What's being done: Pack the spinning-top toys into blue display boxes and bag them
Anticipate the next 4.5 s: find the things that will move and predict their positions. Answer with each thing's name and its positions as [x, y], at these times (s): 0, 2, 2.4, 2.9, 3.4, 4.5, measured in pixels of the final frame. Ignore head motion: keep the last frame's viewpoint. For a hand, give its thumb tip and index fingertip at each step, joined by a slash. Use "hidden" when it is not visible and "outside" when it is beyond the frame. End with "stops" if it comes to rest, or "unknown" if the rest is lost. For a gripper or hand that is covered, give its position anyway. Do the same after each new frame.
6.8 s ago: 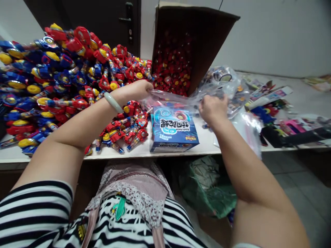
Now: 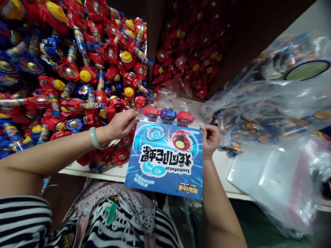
clear plastic bag: [172, 107] [161, 137] [165, 153] [165, 153] [163, 158] [141, 189]
left hand: [137, 119]/[135, 121] [126, 155]/[128, 158] [116, 179]/[117, 182] [126, 178]/[123, 181] [128, 192]/[129, 192] [85, 189]/[84, 183]

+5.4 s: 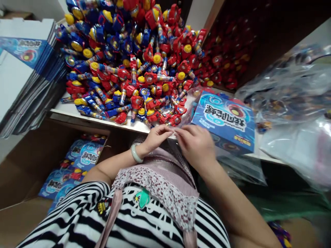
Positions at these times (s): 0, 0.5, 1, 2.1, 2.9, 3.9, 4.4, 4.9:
blue display box filled with spinning tops: [223, 120] [223, 120] [223, 120] [223, 120] [223, 120] [221, 119] [224, 113] [221, 108]
clear plastic bag: [220, 127] [219, 130] [203, 131] [217, 131] [211, 128] [219, 121] [222, 114] [221, 109]
thin adhesive backing strip: [175, 132] [221, 166] [254, 190] hidden hidden hidden hidden hidden
left hand: [173, 133]/[170, 133] [165, 128]/[162, 130] [164, 130]/[164, 131] [171, 135]/[175, 137] [170, 142]/[172, 128] [181, 124]/[183, 124] [186, 115]/[186, 114] [186, 101]/[187, 101]

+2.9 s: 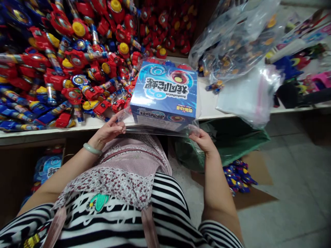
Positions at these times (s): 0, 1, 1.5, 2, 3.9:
blue display box filled with spinning tops: [165, 93] [171, 87] [174, 80] [172, 74] outside
clear plastic bag: [163, 101] [171, 90] [174, 82] [172, 76] outside
left hand: [123, 129]/[126, 112] [138, 104]/[140, 104] [141, 93]/[143, 93] [134, 77]/[137, 77] unknown

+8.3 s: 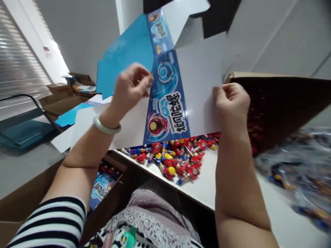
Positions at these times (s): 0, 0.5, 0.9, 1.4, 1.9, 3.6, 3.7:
foldable blue and white display box: [161, 90] [194, 114] [225, 137] [265, 168] [277, 196] [253, 180] [251, 179]

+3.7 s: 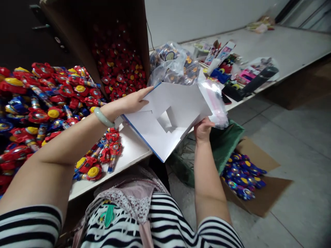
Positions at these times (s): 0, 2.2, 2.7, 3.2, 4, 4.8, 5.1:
foldable blue and white display box: [167, 117] [137, 97] [141, 109] [137, 107] [137, 114] [131, 119] [131, 119]
red and yellow spinning-top toy: hidden hidden hidden hidden hidden [105, 119] [110, 115]
left hand: [147, 102]/[154, 87] [116, 133]/[122, 128] [109, 111]/[123, 111] [120, 108]/[127, 110] [130, 121]/[133, 115] [97, 132]/[104, 127] [105, 125]/[107, 125]
right hand: [194, 118]/[189, 109] [160, 124]/[163, 121] [169, 112]/[162, 110] [154, 109]/[156, 105] [140, 105]/[142, 107] [110, 128]/[107, 124] [106, 125]/[113, 105]

